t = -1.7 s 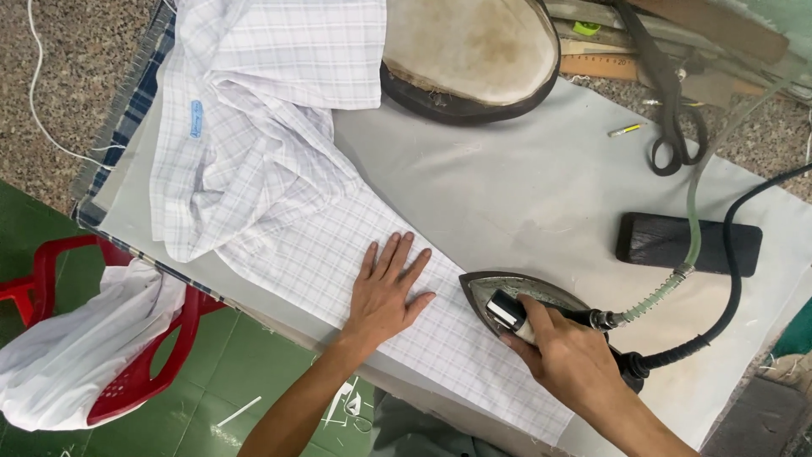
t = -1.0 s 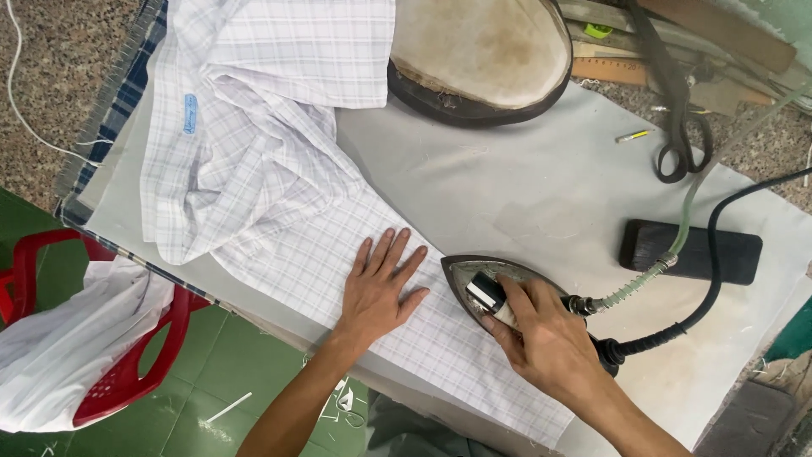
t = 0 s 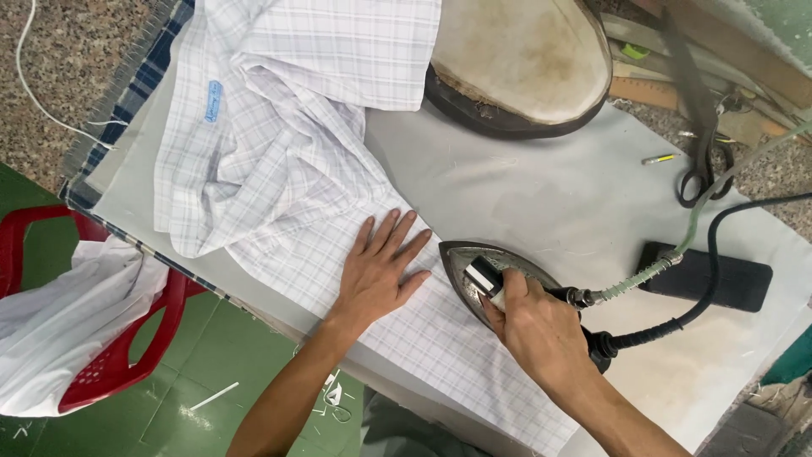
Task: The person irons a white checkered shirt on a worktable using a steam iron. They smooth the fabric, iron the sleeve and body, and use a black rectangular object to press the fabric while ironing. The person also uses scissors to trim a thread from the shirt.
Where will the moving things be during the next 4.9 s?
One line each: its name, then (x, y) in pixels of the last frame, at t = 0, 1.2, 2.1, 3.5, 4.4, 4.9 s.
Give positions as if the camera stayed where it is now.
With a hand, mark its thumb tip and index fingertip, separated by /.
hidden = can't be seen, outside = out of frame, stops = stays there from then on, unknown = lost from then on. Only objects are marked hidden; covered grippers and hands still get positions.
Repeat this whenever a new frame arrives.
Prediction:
steam iron: (516, 292) (500, 278) (490, 294) (462, 258) (473, 279) (397, 243)
left hand: (431, 270)/(429, 232) (407, 246)/(408, 210) (411, 243)/(409, 207) (577, 376)/(580, 357) (600, 374)/(592, 345) (399, 305)/(341, 291)
right hand: (486, 302)/(513, 283) (469, 281)/(496, 269) (477, 298)/(485, 253) (427, 234)/(444, 219) (431, 265)/(465, 253) (362, 262)/(380, 235)

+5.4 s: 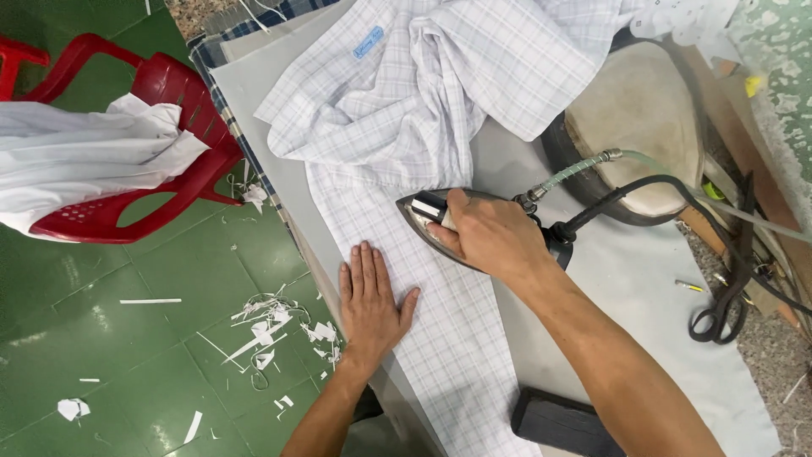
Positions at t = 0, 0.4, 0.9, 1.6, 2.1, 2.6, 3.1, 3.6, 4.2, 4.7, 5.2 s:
steam iron: (477, 230) (498, 232) (499, 233) (516, 251) (543, 265) (566, 258) (572, 272) (568, 351) (530, 389) outside outside
black rectangular pressing block: (561, 423) (561, 423) (561, 423) (561, 423) (553, 426) (455, 263) (451, 221) (455, 218) (434, 226) stops
left hand: (421, 290)/(377, 252) (419, 289)/(377, 251) (419, 290)/(377, 251) (491, 366)/(484, 336) (545, 446)/(570, 424) (451, 290)/(465, 259) (449, 249)/(453, 217) (450, 247)/(454, 217) (466, 398)/(466, 367) outside (448, 430)/(454, 424)
right hand: (435, 234)/(462, 219) (456, 231)/(483, 219) (461, 232)/(490, 219) (486, 228)/(517, 228) (522, 234)/(560, 244) (556, 215)/(588, 230) (572, 235)/(591, 246) (548, 320)/(572, 325) (506, 360)/(526, 365) outside/(555, 452) outside

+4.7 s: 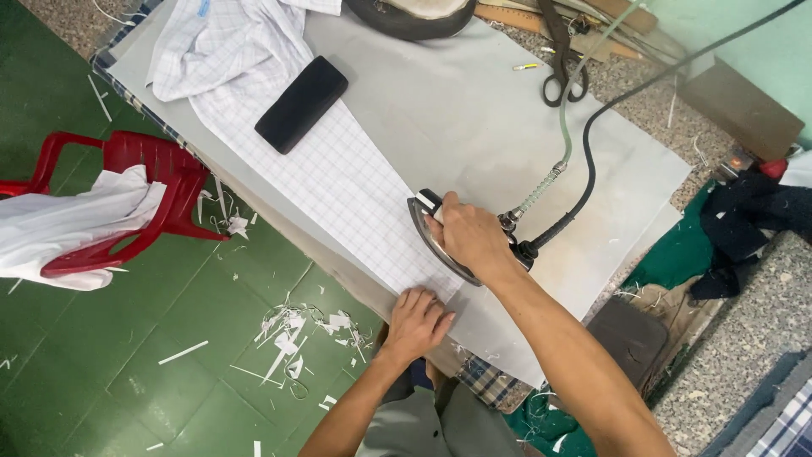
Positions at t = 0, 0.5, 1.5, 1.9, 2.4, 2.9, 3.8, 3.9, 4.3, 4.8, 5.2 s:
steam iron: (462, 239) (474, 251) (545, 280) (557, 285) (420, 236) (389, 267) (576, 383) (607, 379) (624, 368) stops
black rectangular pressing block: (301, 104) (301, 104) (458, 251) (409, 199) (286, 127) (289, 126) (452, 275) (481, 234) (527, 150) stops
left hand: (455, 315)/(440, 312) (372, 252)/(371, 242) (444, 268)/(474, 259) (397, 223)/(424, 203) (290, 148)/(283, 120) (278, 134)/(284, 119) (435, 292)/(466, 285) (464, 256)/(493, 246) (397, 215)/(410, 177) (253, 162)/(259, 146) (227, 159)/(232, 131)
right hand: (430, 223)/(451, 221) (444, 241)/(465, 239) (557, 243)/(579, 268) (581, 251)/(601, 263) (365, 215)/(392, 214) (333, 258)/(359, 252) (597, 361)/(617, 390) (641, 355)/(657, 387) (612, 397)/(658, 397) (401, 308)/(403, 283) (417, 312)/(414, 289)

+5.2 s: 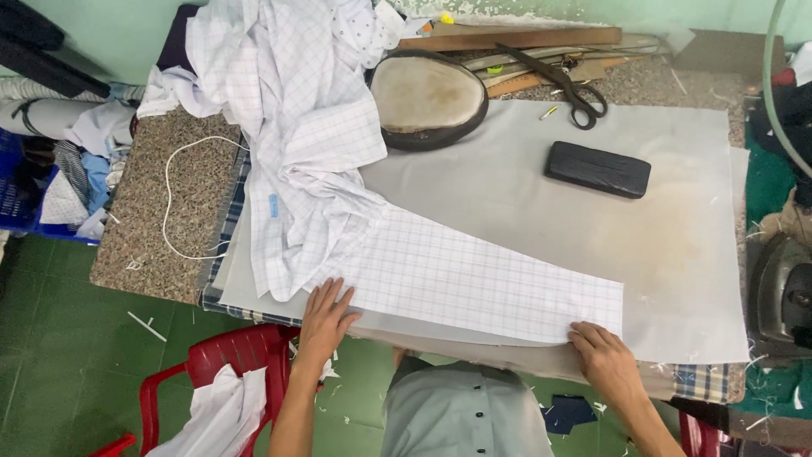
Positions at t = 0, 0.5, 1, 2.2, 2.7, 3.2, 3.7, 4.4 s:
steam iron: (787, 294) (787, 294) (787, 294) (787, 294) (787, 294) (779, 292) (802, 293) (492, 290)
white checkered shirt: (343, 228) (340, 227) (311, 273) (358, 225) (361, 217) stops
black rectangular pressing block: (598, 169) (598, 169) (598, 169) (598, 169) (598, 169) (594, 179) (586, 280) (335, 372)
left hand: (359, 315)/(352, 290) (309, 291)/(317, 277) (282, 236)/(273, 233) (453, 255)/(440, 226) (496, 251)/(484, 216) (604, 204)/(590, 169) (590, 301)/(583, 270) (336, 382)/(330, 368)
right hand: (587, 353)/(571, 333) (605, 316)/(592, 303) (632, 338)/(616, 313) (570, 288)/(581, 268) (769, 332)/(807, 324) (801, 283)/outside (798, 275)/outside (463, 299)/(477, 274)

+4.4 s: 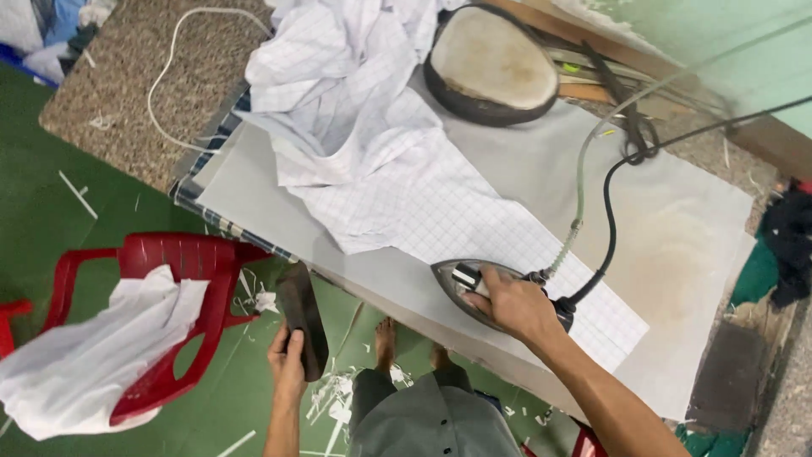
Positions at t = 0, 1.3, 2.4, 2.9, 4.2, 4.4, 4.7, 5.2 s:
steam iron: (497, 296) (442, 252) (594, 358) (622, 389) (726, 369) (740, 371) stops
black rectangular pressing block: (302, 322) (496, 351) (478, 239) (474, 239) (606, 175) stops
left hand: (300, 333)/(296, 315) (510, 373)/(502, 343) (491, 264)/(494, 234) (492, 266)/(497, 237) (629, 291)/(643, 267) (596, 301)/(595, 267) (566, 283)/(563, 245) (535, 263)/(532, 227)
right hand: (468, 296)/(487, 275) (411, 276)/(422, 247) (580, 351)/(599, 351) (617, 384)/(635, 383) (772, 365)/(796, 369) (757, 405)/(800, 391) (699, 316)/(721, 298) (628, 147)/(640, 121)

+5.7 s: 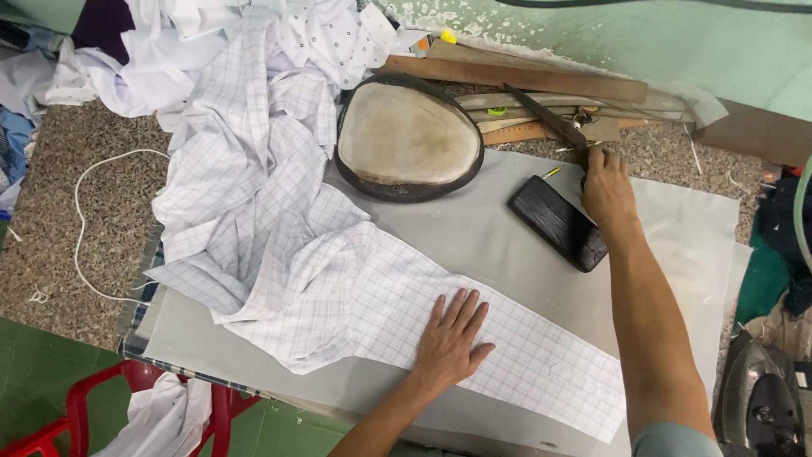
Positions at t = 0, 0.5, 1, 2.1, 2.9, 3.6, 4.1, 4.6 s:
white checkered shirt: (324, 279) (324, 279) (324, 279) (324, 279) (324, 279) (324, 279) (324, 279) (300, 305)
large tailor's scissors: (567, 133) (665, 358) outside outside outside (674, 383) (641, 259) (638, 264)
left hand: (494, 345)/(485, 303) (493, 349)/(487, 309) (529, 405)/(531, 365) (591, 438)/(602, 438) (598, 446)/(606, 441) outside (337, 387)/(307, 355) (270, 333)/(223, 358)
right hand: (601, 185)/(595, 159) (601, 388)/(636, 371) outside outside outside (639, 397)/(646, 385) (622, 291)/(641, 279) (523, 337)/(542, 320)

